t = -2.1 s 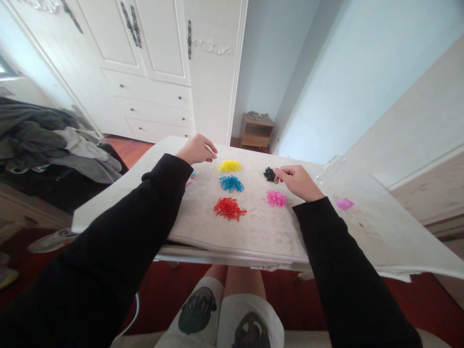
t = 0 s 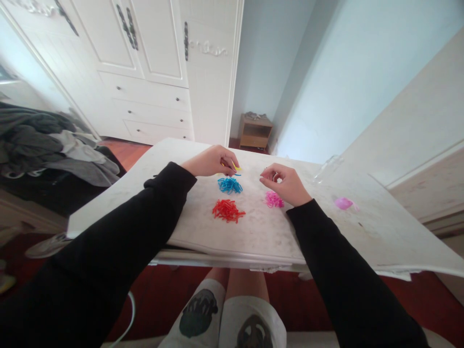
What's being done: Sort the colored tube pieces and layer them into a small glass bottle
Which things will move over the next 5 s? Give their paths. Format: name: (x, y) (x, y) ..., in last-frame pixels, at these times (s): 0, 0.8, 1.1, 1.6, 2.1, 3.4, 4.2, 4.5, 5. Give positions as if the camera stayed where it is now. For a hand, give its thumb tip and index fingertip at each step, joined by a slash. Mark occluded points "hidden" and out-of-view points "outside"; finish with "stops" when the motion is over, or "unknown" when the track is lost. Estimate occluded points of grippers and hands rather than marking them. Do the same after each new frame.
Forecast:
left hand: (238, 177)/(238, 170) (257, 189)/(257, 179) (258, 191)/(251, 182) (259, 192)/(255, 185) (258, 187)/(255, 183) (254, 187)/(252, 177) (257, 192)/(251, 187) stops
right hand: (260, 179)/(262, 179) (255, 185)/(257, 187) (255, 184)/(257, 187) (255, 184)/(259, 189) (260, 177)/(263, 183) (256, 184)/(256, 183) (262, 187)/(259, 188) (268, 185)/(268, 186) (276, 192)/(276, 194)

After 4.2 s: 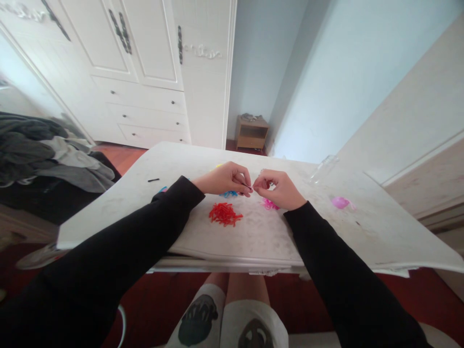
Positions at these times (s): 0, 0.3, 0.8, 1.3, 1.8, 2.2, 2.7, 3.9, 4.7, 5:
black tube piece: (250, 189) (249, 188) (248, 187) (250, 186) (251, 188) (250, 184) (252, 183) (273, 170) hidden hidden
left hand: (254, 194)/(248, 189) (254, 194)/(247, 190) (253, 194)/(248, 190) (254, 194)/(250, 187) (256, 194)/(249, 184) (256, 193)/(250, 183) (257, 187)/(253, 182) (256, 189)/(253, 176) (255, 182)/(249, 173) (255, 181)/(249, 172)
right hand: (258, 189)/(256, 191) (265, 187)/(265, 188) (273, 193)/(273, 196) (253, 193)/(255, 189) (253, 191)/(253, 193) (246, 193)/(257, 192) (251, 188)/(252, 188) (275, 170)/(276, 173) (274, 170)/(273, 172) (275, 168)/(272, 170)

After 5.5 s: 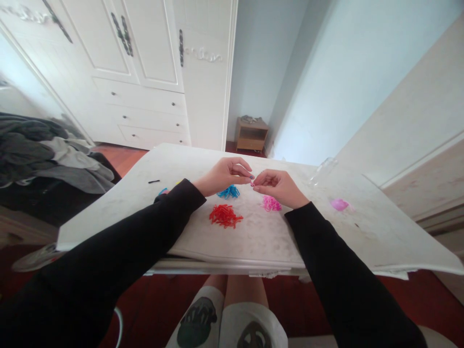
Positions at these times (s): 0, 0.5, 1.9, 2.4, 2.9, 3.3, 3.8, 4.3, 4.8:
black tube piece: (154, 181) (154, 181) (154, 181) (196, 179) (232, 178) (256, 177) (264, 189) (263, 191) hidden
left hand: (253, 183)/(249, 174) (237, 189)/(244, 184) (238, 173)/(238, 174) (162, 183)/(161, 178) (172, 180)/(171, 181) (253, 180)/(253, 178) (238, 165)/(237, 165) (149, 193)/(146, 193) (149, 214)/(154, 207)
right hand: (251, 190)/(255, 186) (259, 184)/(265, 185) (275, 187)/(281, 189) (275, 185)/(282, 188) (276, 182)/(281, 186) (281, 175)/(287, 181) (278, 175)/(283, 181) (266, 191)/(266, 191) (275, 175)/(277, 177)

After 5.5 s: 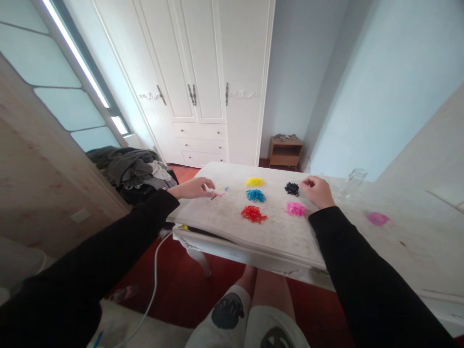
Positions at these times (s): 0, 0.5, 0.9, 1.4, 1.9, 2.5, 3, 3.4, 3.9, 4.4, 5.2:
black tube piece: hidden hidden hidden (257, 181) (276, 188) (283, 187) hidden hidden hidden hidden hidden
red tube piece: hidden hidden hidden hidden hidden (277, 187) (268, 195) (259, 205) hidden hidden hidden
left hand: (215, 195)/(214, 191) (214, 196)/(213, 197) (212, 192)/(214, 192) (250, 182)/(254, 182) (273, 185)/(273, 188) (275, 188)/(275, 190) (267, 195)/(266, 189) (257, 205)/(264, 200) (254, 208)/(265, 201) stops
right hand: (301, 184)/(303, 187) (301, 185)/(302, 188) (301, 185)/(302, 188) (299, 183)/(301, 187) (280, 189)/(281, 190) (285, 186)/(286, 189) (297, 184)/(298, 186) (300, 184)/(302, 186) (300, 186)/(301, 188) stops

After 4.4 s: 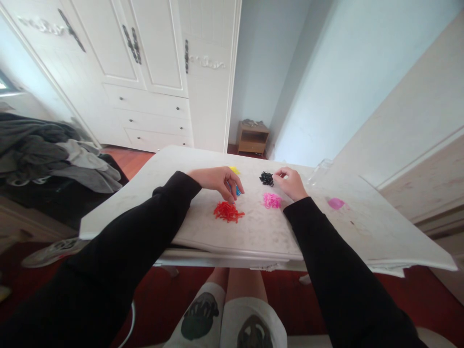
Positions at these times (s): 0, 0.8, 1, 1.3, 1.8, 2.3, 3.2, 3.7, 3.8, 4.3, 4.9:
left hand: (230, 207)/(243, 196) (230, 207)/(240, 198) (230, 206)/(240, 197) (231, 205)/(240, 196) (234, 201)/(240, 196) (226, 201)/(232, 196) (219, 195)/(217, 194) (232, 184)/(236, 179) stops

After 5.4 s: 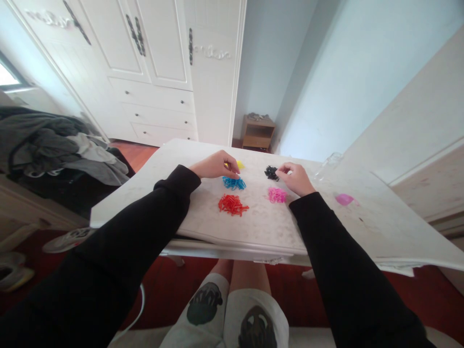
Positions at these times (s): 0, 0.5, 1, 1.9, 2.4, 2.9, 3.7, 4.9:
yellow tube piece: hidden hidden hidden hidden (191, 176) hidden hidden (244, 166)
left hand: (240, 179)/(237, 175) (242, 177)/(241, 175) (252, 183)/(246, 178) (243, 158)/(241, 158) (203, 140)/(201, 142) (196, 182)/(199, 179) (198, 175)/(197, 167) (241, 175)/(239, 168)
right hand: (278, 173)/(278, 176) (277, 172)/(278, 176) (263, 183)/(257, 181) (275, 168)/(278, 184) (279, 163)/(280, 181) (278, 164)/(280, 180) (276, 167)/(279, 182) (273, 169)/(277, 180)

